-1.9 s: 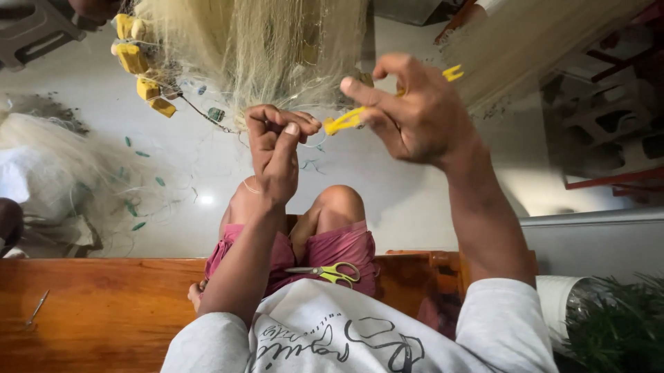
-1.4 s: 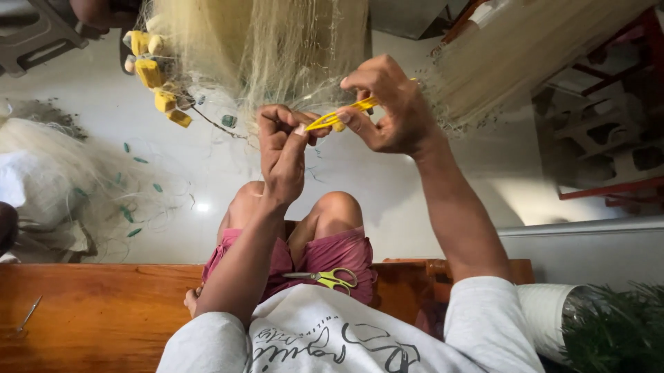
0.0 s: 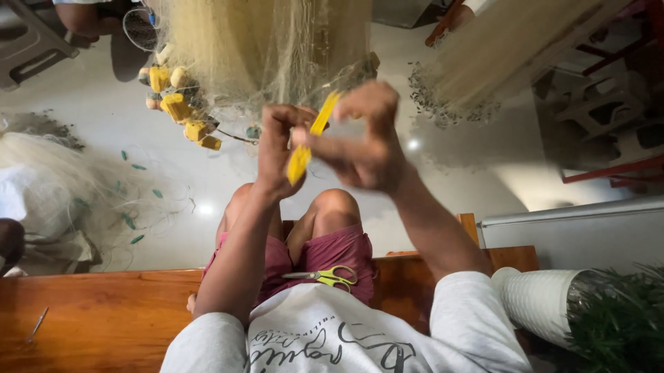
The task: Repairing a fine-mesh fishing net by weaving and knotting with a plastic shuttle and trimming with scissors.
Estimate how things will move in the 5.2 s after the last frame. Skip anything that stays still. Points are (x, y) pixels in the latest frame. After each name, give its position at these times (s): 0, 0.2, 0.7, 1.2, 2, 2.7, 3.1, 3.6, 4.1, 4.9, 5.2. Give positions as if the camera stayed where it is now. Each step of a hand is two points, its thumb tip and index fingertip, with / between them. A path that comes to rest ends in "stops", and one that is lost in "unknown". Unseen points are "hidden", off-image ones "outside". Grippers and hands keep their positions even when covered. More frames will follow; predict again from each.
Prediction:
yellow plastic netting shuttle: (317, 127) (476, 161) (531, 262) (343, 224) (288, 268) (305, 287) (305, 293) (297, 301) (338, 319) (341, 93) (285, 126)
fine-mesh fishing net with yellow floats: (265, 62) (265, 65) (262, 66) (256, 62) (240, 54) (245, 57) (248, 55) (260, 53) (261, 57) (247, 64) (243, 65)
left hand: (308, 135)/(298, 124) (314, 130)/(308, 125) (304, 131)/(293, 130) (260, 112)/(282, 108) (278, 134)/(226, 139) (300, 125)/(248, 137) (285, 114)/(243, 133) (286, 126)/(248, 144) (312, 142)/(265, 148) (314, 153)/(259, 155) (298, 155)/(258, 152)
right hand: (312, 153)/(298, 144) (468, 174)/(448, 151) (535, 274)/(543, 257) (343, 228)/(331, 224) (294, 269)/(276, 266) (312, 286)/(292, 284) (311, 292)/(291, 291) (304, 298)/(286, 299) (330, 308)/(306, 310) (298, 115)/(304, 106) (266, 145)/(264, 141)

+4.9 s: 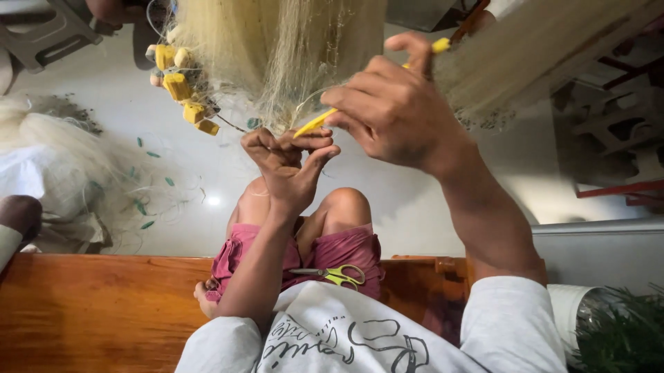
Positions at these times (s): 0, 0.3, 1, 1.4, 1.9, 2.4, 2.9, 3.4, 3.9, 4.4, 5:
yellow plastic netting shuttle: (368, 90) (309, 121) (389, 166) (367, 121) (341, 182) (340, 170) (329, 205) (332, 239) (342, 245) (373, 258) (360, 196)
fine-mesh fishing net with yellow floats: (275, 57) (271, 57) (271, 58) (265, 57) (258, 56) (266, 58) (269, 57) (273, 65) (275, 69) (273, 70) (265, 68)
left hand: (334, 149)/(279, 148) (318, 151)/(279, 145) (298, 170)/(265, 144) (314, 163)/(277, 152) (298, 153)/(284, 148) (297, 142)/(285, 145) (303, 140)/(281, 146) (292, 142)/(277, 147) (296, 152)/(280, 152) (302, 159)/(284, 164) (279, 155)/(283, 159)
right hand: (323, 110)/(330, 102) (288, 139)/(286, 135) (378, 180)/(374, 179) (342, 133)/(337, 126) (328, 197)/(334, 192) (334, 180)/(332, 166) (322, 206)/(309, 191) (322, 231)/(309, 218) (333, 240)/(320, 232) (341, 248)/(331, 239) (353, 214)/(353, 198)

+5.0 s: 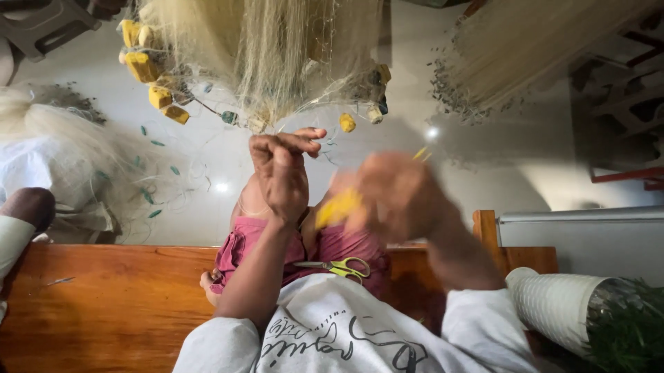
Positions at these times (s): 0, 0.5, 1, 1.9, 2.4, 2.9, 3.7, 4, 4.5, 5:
yellow plastic netting shuttle: (363, 193) (377, 103) (336, 127) (392, 247) (381, 265) (382, 111) (493, 245) (405, 216) (470, 233) (485, 263)
fine-mesh fishing net with yellow floats: (259, 57) (258, 50) (271, 47) (273, 56) (269, 52) (274, 48) (296, 35) (299, 42) (278, 49) (275, 53)
left hand: (277, 151)/(282, 154) (275, 137)/(279, 142) (311, 122)/(325, 124) (341, 130)/(319, 147) (314, 140)/(296, 142) (302, 132)/(301, 138) (334, 117)/(322, 124) (325, 126)/(323, 112) (269, 212)/(302, 191) (368, 178)/(313, 105)
right hand: (356, 212)/(356, 195) (344, 113)/(342, 102) (328, 142)/(319, 125) (382, 254)/(367, 260) (374, 277)/(351, 284) (359, 123)/(355, 108) (497, 258)/(498, 238) (405, 227)/(394, 214) (480, 243)/(472, 223) (498, 277)/(501, 252)

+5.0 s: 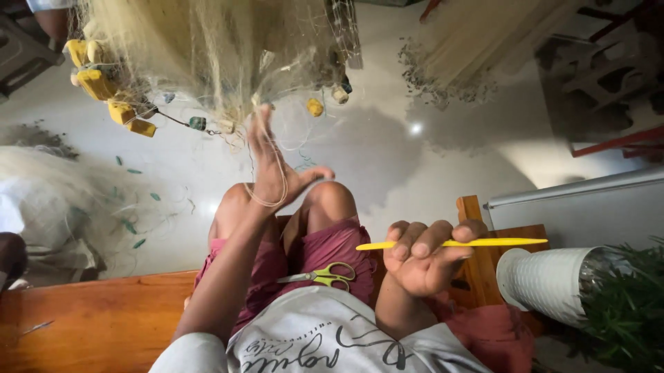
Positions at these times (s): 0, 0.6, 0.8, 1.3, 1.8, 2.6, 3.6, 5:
yellow plastic netting shuttle: (451, 243) (444, 176) (378, 165) (340, 166) (338, 193) (334, 189) (378, 182) (366, 191)
fine-mesh fishing net with yellow floats: (218, 57) (212, 42) (212, 45) (214, 53) (212, 63) (226, 54) (228, 49) (208, 46)
left hand: (334, 174)/(267, 106) (251, 174)/(269, 169) (265, 185)/(279, 185) (256, 183)/(268, 172) (242, 162)/(262, 163) (245, 140)/(252, 136) (290, 133)/(279, 155) (232, 140)/(239, 134)
right hand: (467, 256)/(463, 231) (437, 178)/(449, 166) (360, 174)/(360, 156) (309, 170)/(309, 165) (311, 185)/(309, 185) (309, 180)/(308, 183) (354, 174)/(351, 173) (353, 197)/(351, 186)

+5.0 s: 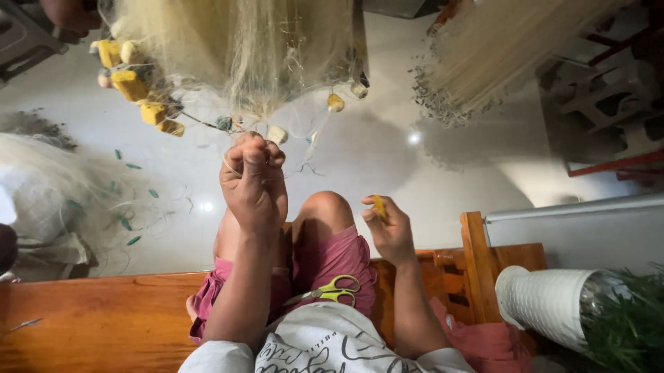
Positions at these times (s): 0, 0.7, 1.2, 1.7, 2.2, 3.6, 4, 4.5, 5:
yellow plastic netting shuttle: (379, 208) (414, 180) (345, 159) (223, 153) (193, 165) (221, 180) (221, 180) (257, 173) (260, 186)
green-handled scissors: (326, 291) (326, 291) (326, 291) (326, 291) (330, 289) (329, 160) (332, 159) (343, 141) (326, 123)
fine-mesh fishing net with yellow floats: (237, 57) (241, 62) (243, 64) (242, 56) (232, 62) (227, 79) (229, 79) (232, 78) (234, 75)
left hand: (252, 152)/(259, 147) (280, 150)/(276, 150) (306, 178)/(293, 161) (265, 139)/(249, 150) (237, 144)/(224, 160) (268, 156)/(257, 170) (272, 155)/(259, 169) (276, 162)/(288, 161) (281, 171)/(294, 155)
right hand: (365, 214)/(364, 202) (421, 184)/(399, 176) (348, 161)/(332, 145) (317, 261)/(318, 259) (347, 297)/(340, 270) (347, 180)/(323, 146) (354, 177)/(327, 145) (327, 166)/(343, 121) (304, 151)/(322, 118)

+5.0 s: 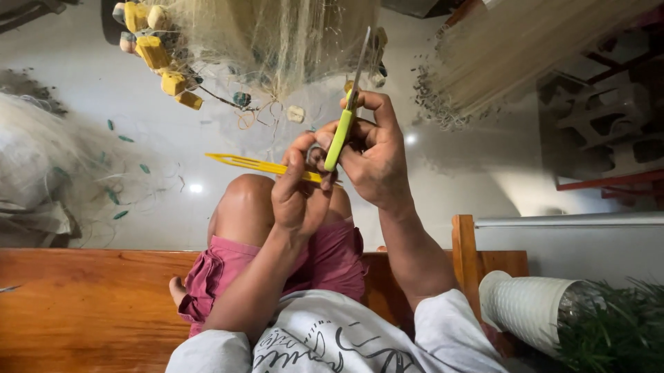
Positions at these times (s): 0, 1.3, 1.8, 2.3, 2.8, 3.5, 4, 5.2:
yellow plastic netting shuttle: (272, 168) (257, 168) (248, 171) (251, 170) (255, 167) stops
green-handled scissors: (349, 109) (364, 123) (386, 122) (379, 133) (366, 137) (356, 145) (355, 146) (352, 150)
fine-mesh fishing net with yellow floats: (259, 50) (253, 68) (250, 71) (253, 70) (251, 64) (248, 67) (246, 66) (242, 68)
left hand: (294, 155)/(310, 139) (269, 157)/(285, 155) (263, 160)/(279, 160) (257, 157)/(272, 159) (261, 152)/(274, 156) stops
right hand: (324, 136)/(346, 103) (333, 153)/(354, 123) (352, 151)/(375, 121) (373, 140)/(386, 107) (369, 142)/(366, 118) (365, 146)/(357, 121) (366, 147)/(356, 124) (356, 155)/(350, 129)

